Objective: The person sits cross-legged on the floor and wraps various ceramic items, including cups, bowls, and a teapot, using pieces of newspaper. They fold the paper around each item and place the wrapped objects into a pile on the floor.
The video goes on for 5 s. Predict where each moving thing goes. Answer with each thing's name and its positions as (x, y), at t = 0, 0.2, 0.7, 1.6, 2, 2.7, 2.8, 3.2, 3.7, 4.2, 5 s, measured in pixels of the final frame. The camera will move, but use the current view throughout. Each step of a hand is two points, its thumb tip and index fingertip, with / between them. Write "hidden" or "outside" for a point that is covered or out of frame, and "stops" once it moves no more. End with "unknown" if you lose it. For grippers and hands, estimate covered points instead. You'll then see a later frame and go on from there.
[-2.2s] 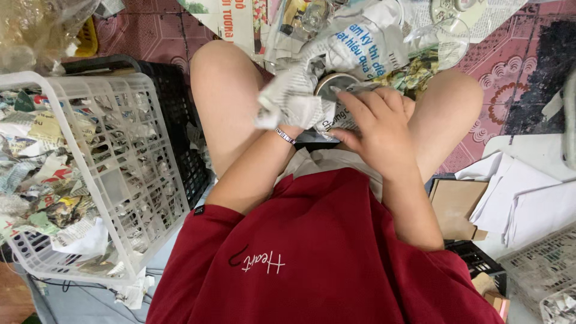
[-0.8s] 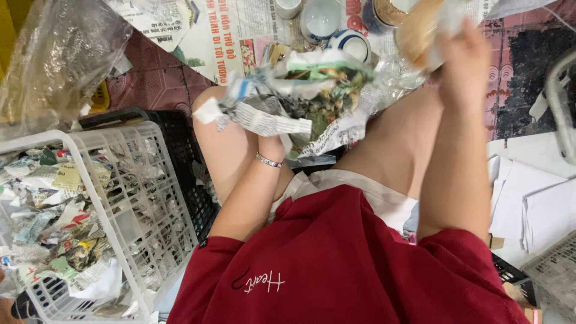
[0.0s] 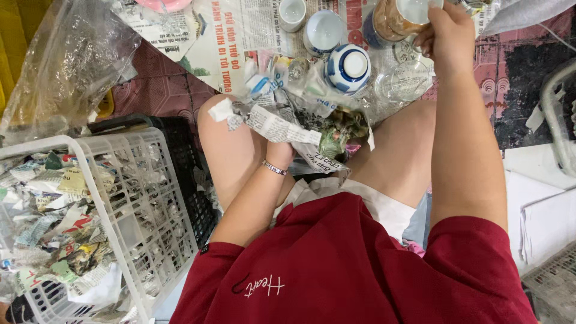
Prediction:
newspaper sheet with blue headline: (281, 121) (278, 121) (282, 118) (274, 132) (333, 151) (338, 149) (338, 150) (326, 143) (343, 169) (339, 149) (281, 179)
green printed newspaper sheet: (342, 131) (341, 129) (339, 156) (322, 176) (296, 148) (296, 148) (296, 148) (294, 193) (316, 155) (346, 103) (337, 140)
left hand: (288, 123)/(290, 123) (287, 123)/(289, 122) (304, 125)/(311, 117) (260, 149)/(256, 146) (307, 160)/(306, 154) (313, 167)/(319, 158) (307, 167)/(312, 159) (270, 160)/(276, 150) (321, 185)/(318, 132) (303, 145)/(296, 150) (296, 149)/(294, 137)
right hand: (437, 10)/(427, 10) (434, 8)/(442, 13) (340, 145)/(347, 119) (347, 152)/(343, 147) (370, 132)/(352, 128) (350, 149)/(343, 141) (354, 146)/(348, 139) (378, 135)/(376, 128) (370, 159)/(366, 127) (415, 129)/(437, 85) (368, 133)/(335, 129)

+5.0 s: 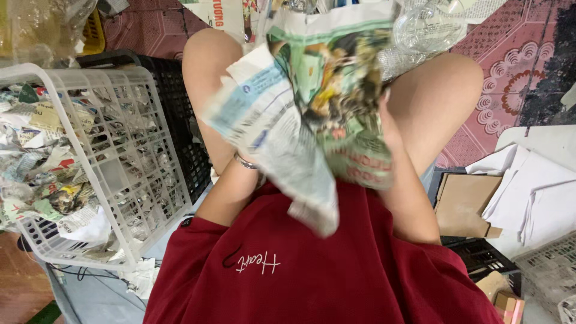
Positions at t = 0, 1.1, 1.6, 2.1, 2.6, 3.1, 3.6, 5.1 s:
newspaper sheet with blue headline: (275, 135) (339, 93) (343, 100) (341, 91) (337, 94) (347, 88) (332, 119) (340, 132)
green printed newspaper sheet: (340, 90) hidden (421, 58) (423, 47) hidden hidden hidden hidden
left hand: (294, 102)/(293, 88) (289, 97)/(291, 94) (285, 96)/(290, 91) (286, 96)/(287, 82) (287, 100)/(289, 85) (290, 105)/(288, 80) (276, 92)/(281, 75) (297, 118)/(290, 94)
right hand: (380, 91)/(343, 85) (385, 102)/(378, 98) (380, 116)/(379, 90) (380, 110)/(388, 74) (384, 108)/(376, 92) (378, 112)/(378, 96) (389, 113)/(382, 112) (397, 132)/(383, 127)

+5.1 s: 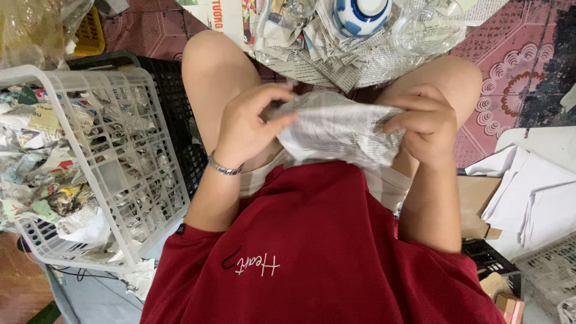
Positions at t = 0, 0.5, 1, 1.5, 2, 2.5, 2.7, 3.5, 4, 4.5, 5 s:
newspaper sheet with blue headline: (340, 131) (345, 136) (339, 109) (335, 145) (314, 129) (322, 126) (325, 127) (318, 153) (326, 135) (329, 123) (299, 105)
left hand: (297, 117)/(290, 93) (314, 138)/(316, 128) (313, 107)/(306, 102) (297, 124)/(300, 119) (299, 116)/(307, 93) (314, 122)/(296, 74) (312, 124)/(317, 113) (321, 163)/(326, 136) (326, 140)/(322, 133) (318, 126)/(320, 118) (288, 110)/(293, 99)
right hand: (397, 131)/(384, 126) (411, 114)/(407, 65) (358, 136)/(355, 95) (362, 134)/(359, 128) (350, 154)/(339, 118) (339, 126)/(336, 116) (347, 126)/(344, 118) (338, 157)/(342, 156) (340, 151)/(332, 116) (354, 108)/(351, 104) (361, 66)/(370, 45)

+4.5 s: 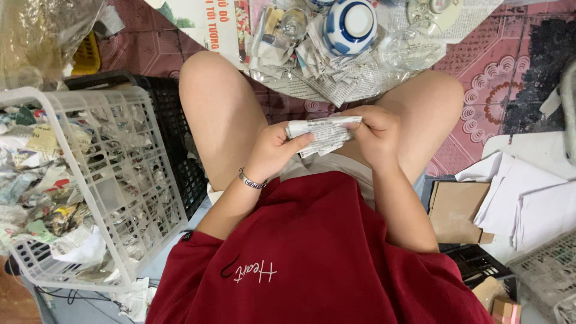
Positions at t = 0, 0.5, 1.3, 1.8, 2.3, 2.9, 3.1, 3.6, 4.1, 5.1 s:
newspaper sheet with blue headline: (322, 134) (294, 118) (342, 43) (332, 51) (334, 49) (341, 47) (343, 45) (340, 46) (338, 36) hidden
blue and white checkered ceramic pot: (350, 27) (350, 27) (392, 8) outside outside outside outside outside stops
stack of folded newspaper pieces: (324, 59) (324, 59) (324, 59) (324, 59) (324, 59) (324, 59) (324, 59) (324, 59) (332, 36) (334, 47)
left hand: (312, 137)/(314, 129) (283, 123)/(288, 113) (323, 59)/(332, 60) (318, 71)/(324, 76) (320, 69)/(325, 72) (323, 68)/(328, 69) (323, 68)/(327, 69) (321, 68)/(326, 69) (303, 68)/(315, 95) (325, 88)/(323, 80)
right hand: (345, 119)/(342, 115) (349, 81)/(357, 61) (373, 36)/outside (375, 14)/outside (350, 0)/outside outside outside outside (318, 103)/(335, 37) (371, 91)/(363, 43)

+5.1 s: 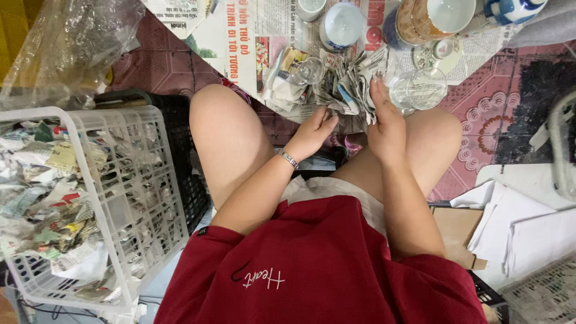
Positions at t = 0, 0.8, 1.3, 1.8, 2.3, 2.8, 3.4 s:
stack of folded newspaper pieces: (351, 86) (354, 89) (354, 83) (353, 79) (365, 75) (353, 119) (361, 116)
left hand: (333, 115)/(330, 107) (327, 106)/(337, 102) (340, 121)/(335, 106) (338, 115)/(325, 106) (335, 113)/(328, 79) (335, 129)/(318, 72) (327, 125)/(327, 96)
right hand: (377, 121)/(372, 80) (339, 126)/(361, 82) (343, 120)/(374, 76) (332, 111)/(367, 69) (367, 100)/(380, 80) (361, 145)/(370, 99) (356, 116)/(372, 89)

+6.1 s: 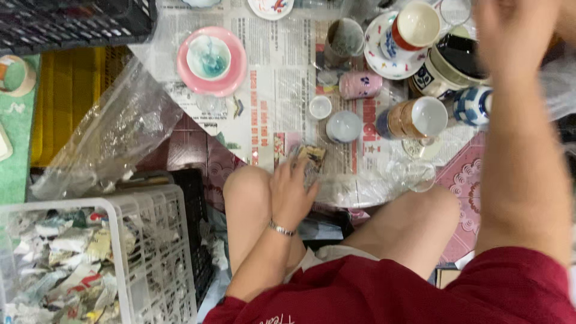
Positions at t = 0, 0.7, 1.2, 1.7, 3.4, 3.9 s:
folded newspaper bundle with yellow picture: (309, 160) (311, 160) (324, 168) (322, 164) (399, 109) hidden
small clear glass: hidden (341, 196) (346, 187) (350, 177) (381, 168) hidden
left hand: (317, 183)/(306, 157) (316, 178)/(306, 157) (304, 175)/(304, 163) (322, 177)/(306, 162) (319, 167)/(321, 146) (271, 84)/(273, 73)
right hand: (482, 18)/outside (352, 198)/(352, 191) (334, 197)/(329, 179) (342, 181)/(355, 166) (419, 125)/(421, 107) unknown

